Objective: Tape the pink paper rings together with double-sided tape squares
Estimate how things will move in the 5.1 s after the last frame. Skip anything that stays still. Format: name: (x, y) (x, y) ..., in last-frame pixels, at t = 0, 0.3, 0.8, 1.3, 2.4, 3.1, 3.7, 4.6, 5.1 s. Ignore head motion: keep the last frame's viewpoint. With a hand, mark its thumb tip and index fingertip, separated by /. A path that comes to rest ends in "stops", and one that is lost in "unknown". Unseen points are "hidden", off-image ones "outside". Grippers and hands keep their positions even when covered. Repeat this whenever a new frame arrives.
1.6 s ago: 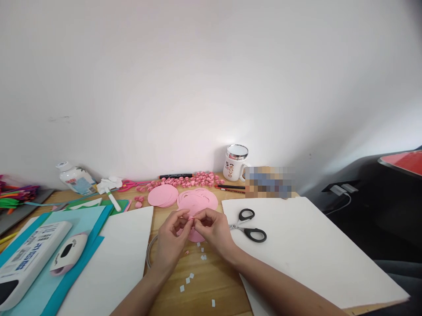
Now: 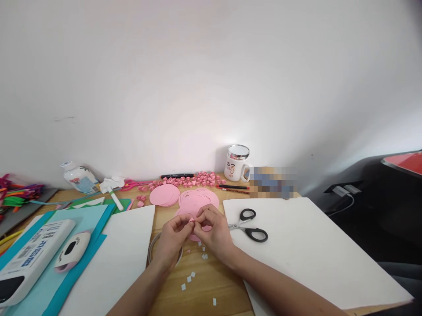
small rolled pink paper flower: (193, 220) (193, 219) (194, 218) (189, 216) (171, 247) (169, 218) (156, 204) (158, 205) (153, 207)
roll of double-sided tape: (165, 249) (165, 249) (165, 249) (165, 249) (180, 269) (185, 234) (174, 225) (177, 228) (170, 230)
black-handled scissors: (248, 226) (248, 226) (248, 226) (248, 226) (248, 226) (242, 227) (254, 240) (204, 247) (230, 230)
left hand: (196, 222)/(197, 220) (196, 222)/(194, 216) (196, 221)/(197, 215) (189, 219)/(191, 211) (176, 256)/(177, 239) (172, 221)/(172, 215) (159, 206)/(157, 200) (160, 209)/(157, 201) (154, 215)/(154, 203)
right hand: (197, 225)/(197, 228) (197, 222)/(198, 227) (197, 221)/(198, 225) (193, 219)/(191, 223) (188, 297)/(189, 277) (261, 234)/(236, 223) (273, 248)/(254, 219) (184, 261)/(191, 250) (211, 232)/(218, 230)

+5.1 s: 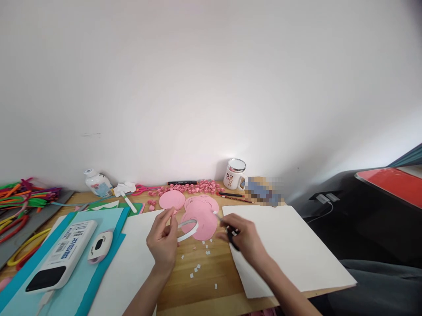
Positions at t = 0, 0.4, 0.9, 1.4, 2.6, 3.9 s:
small rolled pink paper flower: (174, 212) (192, 230) (196, 218) (192, 221) (220, 232) (212, 229)
roll of double-sided tape: (185, 230) (190, 253) (183, 253) stops
black-handled scissors: (230, 231) (243, 237) (243, 232) stops
left hand: (176, 218)/(174, 209) (195, 237)/(198, 231) (198, 220)/(199, 216) (194, 223)/(196, 218) (222, 234)/(223, 225) (215, 229)/(215, 223)
right hand: (218, 232)/(223, 231) (254, 241)/(235, 231) (231, 224)/(228, 226) (229, 223)/(229, 227) (225, 233)/(227, 228) (216, 228)/(215, 234)

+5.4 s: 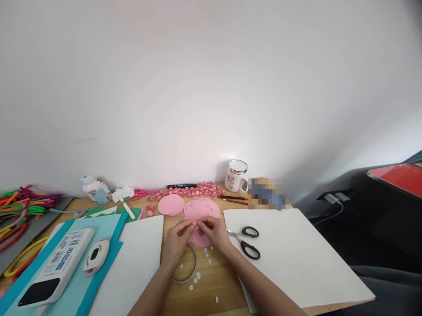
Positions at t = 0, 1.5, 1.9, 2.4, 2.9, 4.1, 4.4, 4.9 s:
left hand: (196, 227)/(197, 221) (196, 227)/(199, 224) (192, 225)/(191, 218) (188, 224)/(188, 218) (191, 226)/(193, 220) stops
right hand: (197, 222)/(196, 225) (198, 223)/(196, 228) (201, 219)/(201, 223) (197, 228)/(199, 223) (200, 226)/(196, 228) (201, 231)/(192, 226) (271, 213)/(267, 205) (290, 217)/(282, 203)

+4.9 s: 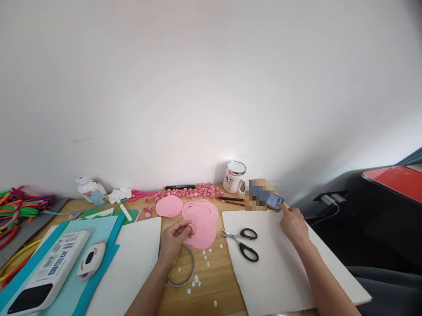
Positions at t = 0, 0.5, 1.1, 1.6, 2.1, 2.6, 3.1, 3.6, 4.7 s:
small rolled pink paper flower: (191, 226) (191, 227) (192, 226) (192, 226) (193, 227) (185, 218) (183, 202) hidden hidden
pink paper spiral cutout: (200, 212) (200, 212) (200, 212) (200, 212) (200, 212) (200, 212) (200, 212) (198, 218) (191, 217)
left hand: (192, 228)/(192, 223) (192, 228)/(192, 223) (192, 228)/(193, 223) (192, 228)/(192, 224) (194, 229)/(196, 226) (184, 225)/(184, 224) (178, 227)/(178, 230) (178, 227)/(180, 226) (186, 221)/(185, 217)

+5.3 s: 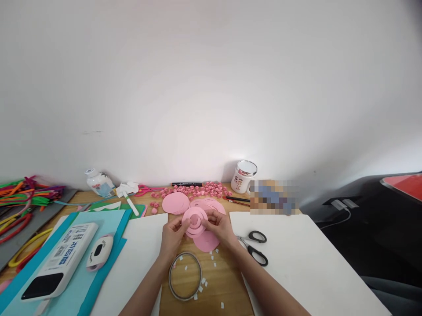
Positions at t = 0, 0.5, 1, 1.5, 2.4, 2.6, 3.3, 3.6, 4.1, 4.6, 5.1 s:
pink paper spiral cutout: (195, 221) (197, 227) (200, 236) (202, 247) (201, 244) stops
left hand: (192, 221)/(193, 217) (189, 221)/(190, 216) (192, 223)/(195, 220) (198, 228)/(201, 231) (200, 231)/(199, 238) (199, 230)/(199, 237) (198, 227)/(198, 232) stops
right hand: (203, 221)/(202, 214) (199, 228)/(200, 215) (209, 212)/(203, 221) (203, 224)/(202, 226) (201, 232)/(200, 230) (200, 234)/(199, 230) (202, 224)/(199, 229) (202, 223)/(199, 229) (202, 225)/(200, 223) (203, 225)/(201, 221) (203, 224)/(202, 220)

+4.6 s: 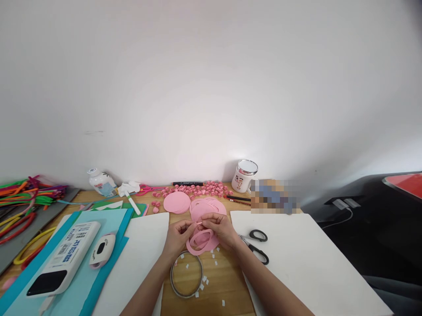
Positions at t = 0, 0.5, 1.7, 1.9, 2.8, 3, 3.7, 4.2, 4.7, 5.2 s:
pink paper spiral cutout: (201, 239) (201, 239) (204, 246) (205, 245) (205, 252) (206, 256) (208, 254) (211, 243) stops
left hand: (198, 224)/(198, 229) (198, 225)/(198, 230) (201, 228)/(200, 234) (200, 227)/(200, 234) (195, 231)/(195, 239) (195, 234)/(192, 243) (197, 228)/(198, 236) (199, 226)/(204, 231) (201, 227)/(205, 226) (199, 229)/(204, 222)
right hand: (204, 223)/(202, 219) (204, 223)/(203, 218) (201, 233)/(203, 222) (201, 237)/(202, 223) (199, 246)/(195, 228) (198, 251)/(197, 229) (200, 226)/(195, 223) (211, 218)/(211, 218) (213, 221)/(215, 215) (216, 221)/(217, 219)

